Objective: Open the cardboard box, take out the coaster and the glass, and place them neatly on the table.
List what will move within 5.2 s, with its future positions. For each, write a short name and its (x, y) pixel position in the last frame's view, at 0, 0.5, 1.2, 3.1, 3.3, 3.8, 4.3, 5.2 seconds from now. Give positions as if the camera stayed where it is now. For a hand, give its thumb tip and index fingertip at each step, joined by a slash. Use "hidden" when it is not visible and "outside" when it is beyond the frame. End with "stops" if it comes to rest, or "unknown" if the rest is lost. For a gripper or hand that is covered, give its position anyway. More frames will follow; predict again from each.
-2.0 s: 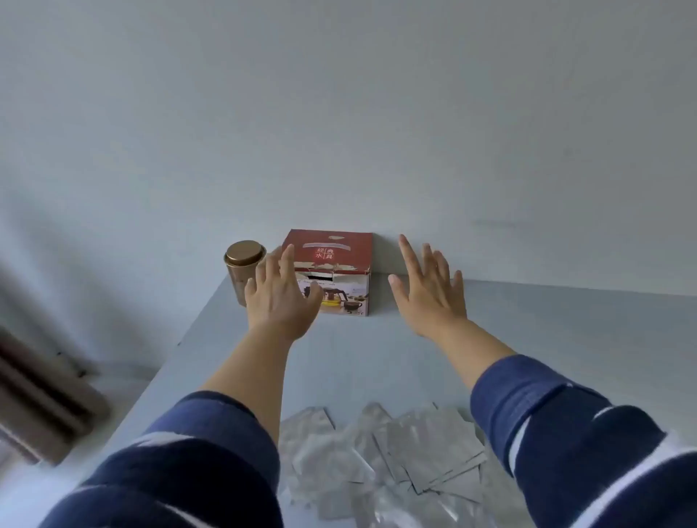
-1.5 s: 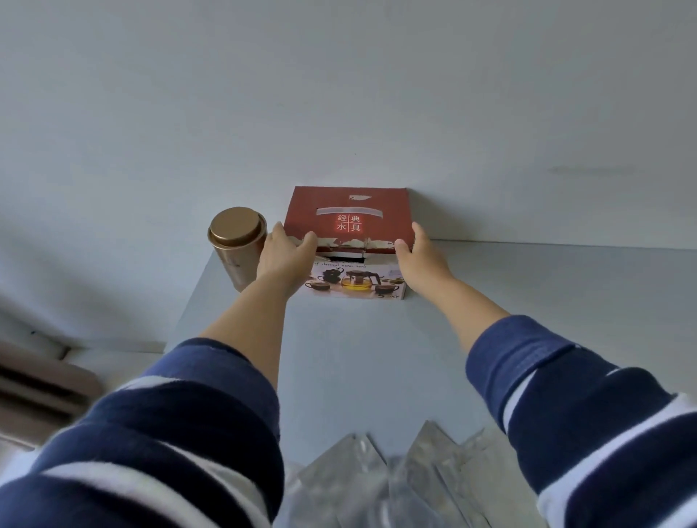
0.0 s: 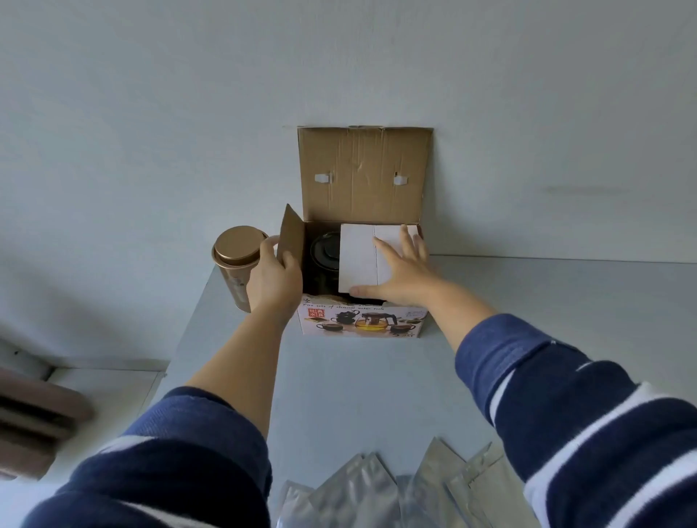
red cardboard tea set box: (359, 278) (373, 286) stops
round wooden coaster: hidden (406, 249) (406, 249) (405, 258) (408, 249) (518, 247) (611, 283) (634, 270)
round wooden coaster: hidden (406, 258) (406, 258) (403, 266) (406, 257) (512, 256) (602, 291) (619, 275)
round wooden coaster: hidden (343, 303) (343, 303) hidden (357, 305) (445, 233) (544, 280) (571, 271)
round wooden coaster: hidden hidden hidden hidden (353, 311) (451, 300) (528, 292) (551, 276)
left hand: (281, 253)/(278, 240) (292, 259)/(277, 236) (319, 261)/(314, 252) (374, 317)/(331, 299) (376, 306)/(323, 267) (472, 241)/(416, 233) (569, 291)/(527, 274) (591, 288)/(543, 243)
right hand: (350, 297)/(373, 238) (480, 253)/(473, 253) (452, 273)/(445, 264) (386, 276)/(405, 251) (387, 269)/(407, 242) (488, 264)/(506, 242) (586, 295)/(610, 277) (610, 280)/(641, 259)

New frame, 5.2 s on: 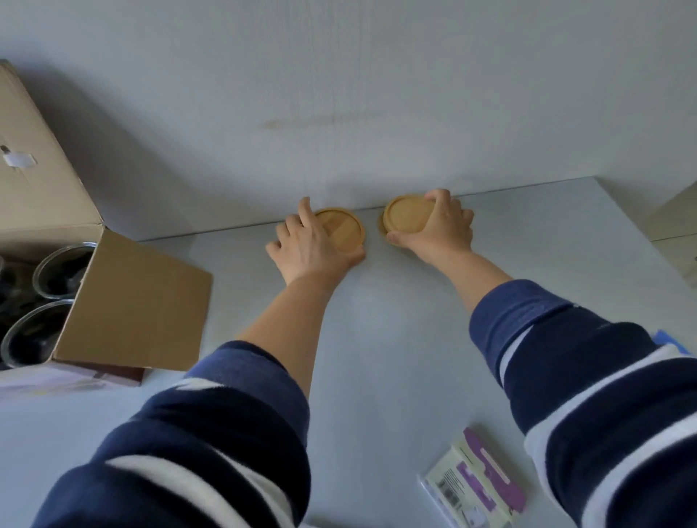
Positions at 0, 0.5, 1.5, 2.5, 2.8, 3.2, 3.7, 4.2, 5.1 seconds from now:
round wooden coaster: (411, 216) (438, 289) stops
round wooden coaster: (338, 231) (346, 302) (339, 304) stops
glass cup with black handle: (68, 272) (68, 272) (57, 272) (28, 238) (54, 180) (328, 193) (407, 207) stops
glass cup with black handle: (38, 335) (38, 335) (38, 335) (39, 314) outside (195, 211) (324, 219) (323, 226) (323, 226)
left hand: (362, 248)/(302, 199) (373, 314)/(306, 273) outside (64, 325)/(14, 320) (10, 268)/outside (227, 227)/(173, 201) (346, 229)/(304, 207) (288, 234)/(257, 207) (68, 327)/outside
right hand: (388, 233)/(426, 199) (414, 312)/(453, 271) (73, 278)/(70, 242) outside/(74, 201) (0, 203)/(106, 147) (291, 199)/(353, 177) (385, 210)/(423, 199) (363, 209)/(417, 159) (65, 297)/(111, 256)

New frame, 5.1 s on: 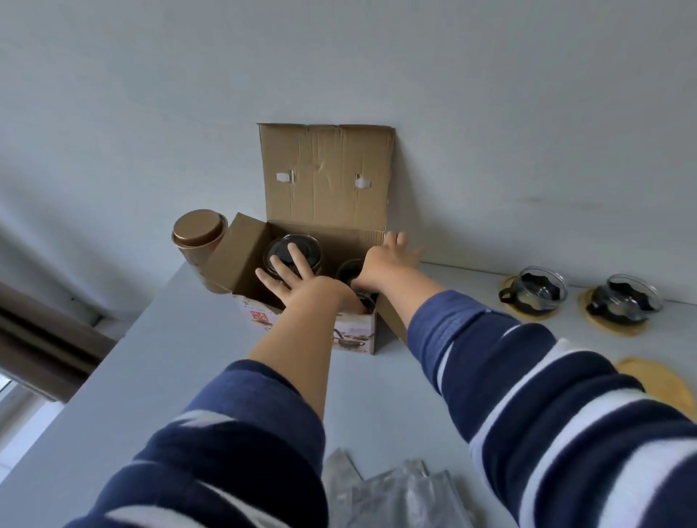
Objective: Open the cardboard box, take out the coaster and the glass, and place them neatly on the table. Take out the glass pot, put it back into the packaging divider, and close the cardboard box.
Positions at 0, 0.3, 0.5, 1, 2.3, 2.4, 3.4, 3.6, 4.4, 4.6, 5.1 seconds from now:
glass cup with black handle: (353, 274) (351, 274) (351, 275) (361, 231) (676, 373) (678, 379) (672, 382) stops
glass cup with black handle: (357, 303) (357, 304) (358, 305) (358, 308) (572, 346) (574, 354) (562, 361) stops
glass teapot with black lid: (293, 261) (293, 261) (293, 261) (293, 261) (293, 261) (293, 261) (293, 261) (293, 261) (314, 260) (329, 230) (434, 242)
left hand: (362, 302)/(305, 254) (333, 292)/(302, 255) (327, 294)/(304, 262) (338, 308)/(321, 285) (593, 369)/(558, 323) (595, 375)/(557, 325) (361, 265)/(343, 242) (307, 275)/(283, 243) (303, 299)/(250, 246) (303, 299)/(250, 246) (295, 297)/(245, 246)
right hand: (352, 281)/(376, 262) (368, 280)/(382, 254) (367, 275)/(382, 254) (338, 244)/(390, 209) (650, 370)/outside (651, 378)/outside (450, 282)/(465, 275) (356, 283)/(372, 275) (321, 267)/(344, 275) (352, 213)/(375, 217) (462, 237)/(479, 246)

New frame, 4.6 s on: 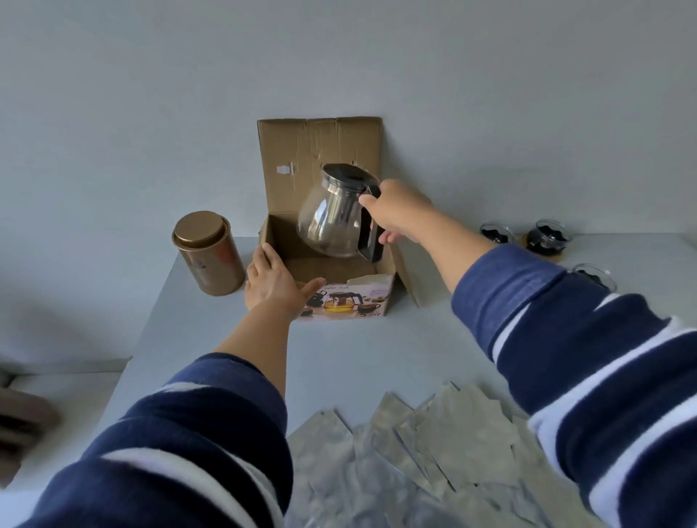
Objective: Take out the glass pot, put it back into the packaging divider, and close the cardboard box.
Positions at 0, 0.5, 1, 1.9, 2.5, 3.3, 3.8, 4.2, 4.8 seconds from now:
red cardboard tea set box: (329, 268) (329, 268) (329, 268) (301, 270) (307, 263) (308, 255) (310, 256) (317, 252) (319, 248)
glass teapot with black lid: (338, 212) (425, 210) (437, 251) (442, 245) stops
left hand: (323, 277)/(260, 239) (315, 277)/(254, 241) (316, 276)/(256, 242) (228, 283)/(238, 246) (266, 269)/(257, 236) (262, 256)/(251, 228) (233, 248)/(260, 243) (255, 227)/(262, 229) (266, 229)/(262, 234)
right hand: (363, 192)/(376, 196) (448, 202)/(458, 208) (454, 250)/(466, 250) (392, 288)/(392, 285) (337, 263)/(332, 251) (324, 158)/(347, 147) (356, 225)/(368, 206) (364, 249)/(368, 229) (362, 258)/(365, 237)

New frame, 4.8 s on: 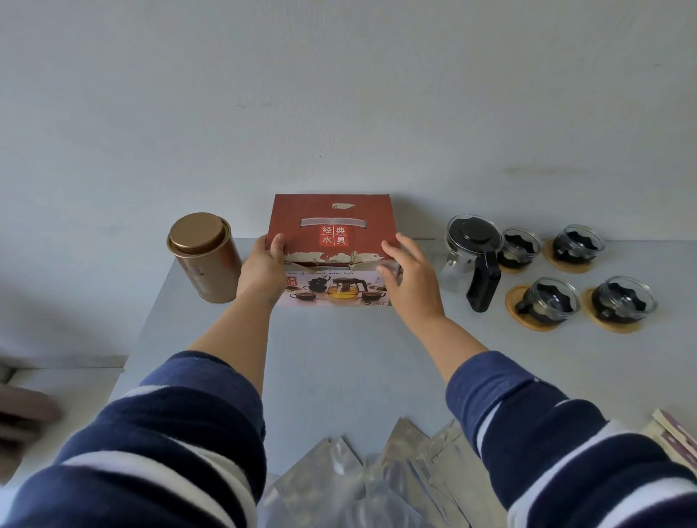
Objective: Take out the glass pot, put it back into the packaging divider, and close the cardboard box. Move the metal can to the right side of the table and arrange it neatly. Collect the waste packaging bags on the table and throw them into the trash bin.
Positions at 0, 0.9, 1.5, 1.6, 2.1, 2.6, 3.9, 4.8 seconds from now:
gold metal can: (205, 257) (206, 255) (312, 188) (396, 192) outside (678, 246) (664, 243) (664, 243)
bunch of silver foil bags: (381, 479) (381, 479) (381, 479) (381, 479) (381, 479) (381, 479) (381, 479) (408, 477)
left hand: (277, 232)/(272, 236) (292, 362)/(264, 327) (343, 357)/(322, 325) (399, 359)/(376, 327) (619, 381)/(554, 338) (625, 386)/(554, 332) (461, 435)/(412, 389) outside/(372, 459)
right hand: (382, 266)/(385, 243) (169, 261)/(214, 212) (283, 173)/(344, 142) (375, 175)/(426, 141) outside (666, 241)/outside (624, 485)/(587, 414) (476, 516)/(503, 446)

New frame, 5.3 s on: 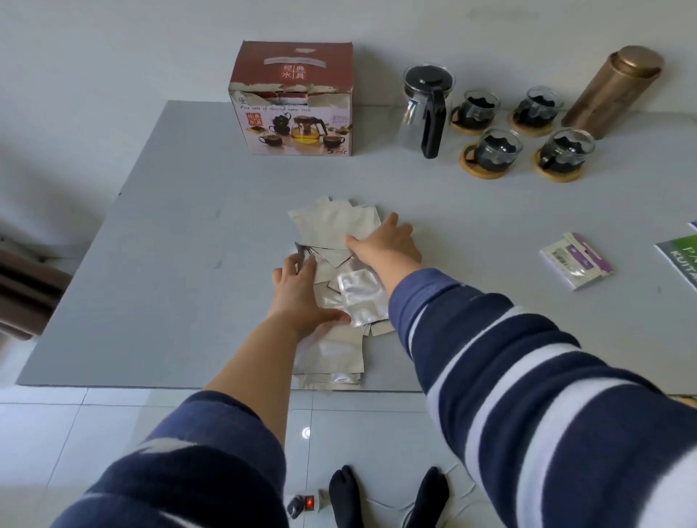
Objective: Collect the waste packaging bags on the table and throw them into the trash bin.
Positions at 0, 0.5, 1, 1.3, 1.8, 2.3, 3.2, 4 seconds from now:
bunch of silver foil bags: (340, 288) (353, 276) (386, 266) (385, 265) (376, 259) (381, 253) (513, 287) outside
left hand: (350, 315)/(313, 255) (352, 296)/(306, 232) (383, 313)/(308, 257) (372, 289)/(310, 255) (365, 275)/(322, 246) (366, 275)/(347, 255) (494, 294)/(480, 264) outside
right hand: (349, 234)/(387, 226) (368, 234)/(381, 225) (425, 252)/(432, 235) (418, 274)/(419, 257) (383, 245)/(411, 228) (403, 240)/(406, 231) (540, 284)/(552, 269) outside

